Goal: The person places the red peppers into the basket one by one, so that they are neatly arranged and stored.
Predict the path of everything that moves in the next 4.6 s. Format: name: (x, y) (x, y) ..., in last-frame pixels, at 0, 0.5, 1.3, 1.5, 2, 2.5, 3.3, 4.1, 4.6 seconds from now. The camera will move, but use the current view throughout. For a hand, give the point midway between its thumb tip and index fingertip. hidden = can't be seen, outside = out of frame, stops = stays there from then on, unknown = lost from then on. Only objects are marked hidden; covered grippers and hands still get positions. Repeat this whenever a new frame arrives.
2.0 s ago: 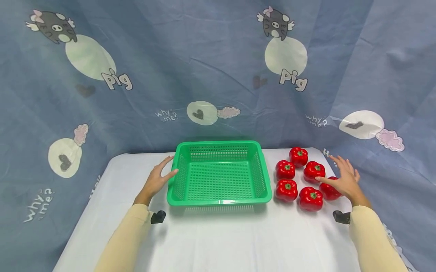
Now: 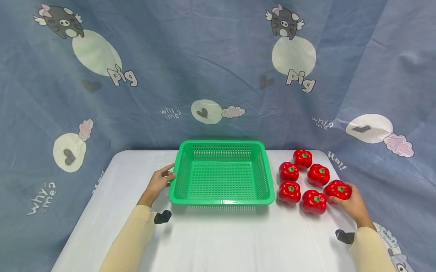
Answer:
red bell pepper: (337, 192) (338, 191) (346, 183) (346, 179) (337, 167) (320, 156) (290, 149) (271, 145) (257, 146)
right hand: (331, 190) (333, 188) (340, 179) (339, 175) (330, 163) (312, 153) (284, 147) (265, 144) (252, 144)

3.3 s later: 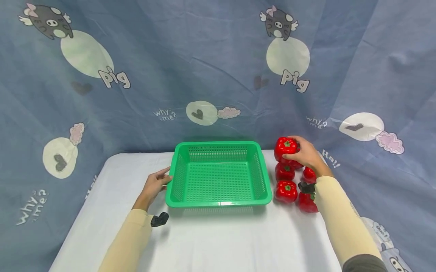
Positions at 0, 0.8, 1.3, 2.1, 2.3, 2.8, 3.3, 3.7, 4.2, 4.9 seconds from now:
red bell pepper: (287, 150) (268, 146) (255, 147) (236, 150) (232, 152) (225, 154) (214, 156) (204, 159) (198, 160) (193, 162)
right hand: (279, 146) (261, 144) (249, 145) (230, 148) (226, 149) (218, 151) (208, 153) (199, 157) (193, 157) (188, 160)

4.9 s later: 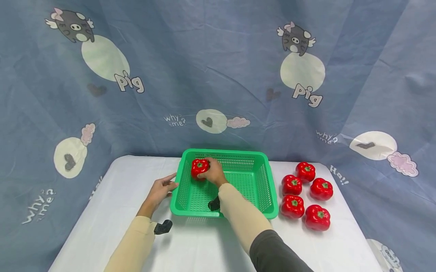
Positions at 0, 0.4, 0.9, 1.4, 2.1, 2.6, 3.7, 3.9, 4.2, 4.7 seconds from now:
right hand: (195, 166) (195, 166) (195, 164) (199, 162) (216, 160) (232, 164) (276, 177) (284, 178) (294, 185) (305, 195)

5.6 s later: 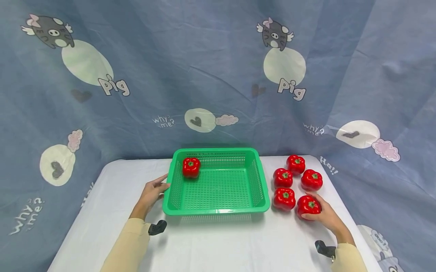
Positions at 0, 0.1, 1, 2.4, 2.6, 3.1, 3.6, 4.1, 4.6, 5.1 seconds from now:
red bell pepper: (309, 208) (309, 208) (314, 201) (300, 184) (296, 182) (290, 174) (280, 169) (269, 165) (257, 164) (243, 162)
right hand: (296, 202) (297, 203) (303, 197) (290, 178) (286, 176) (281, 169) (270, 165) (259, 161) (248, 160) (235, 158)

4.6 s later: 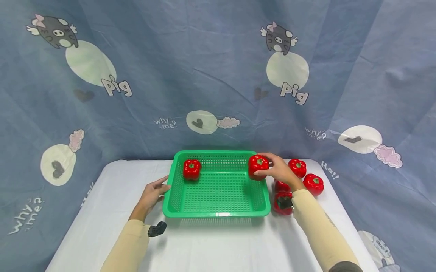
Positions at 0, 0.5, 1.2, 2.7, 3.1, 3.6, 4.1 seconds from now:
red bell pepper: (258, 167) (245, 164) (229, 164) (213, 169) stops
right hand: (249, 163) (236, 161) (221, 160) (206, 167) stops

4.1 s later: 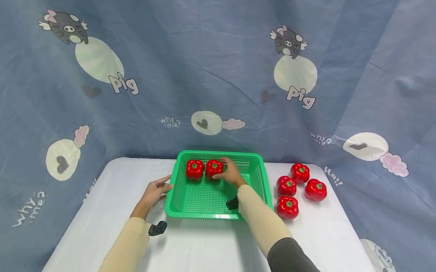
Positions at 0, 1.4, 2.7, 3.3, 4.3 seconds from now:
right hand: (210, 166) (251, 172) (279, 198) (278, 202) (278, 205)

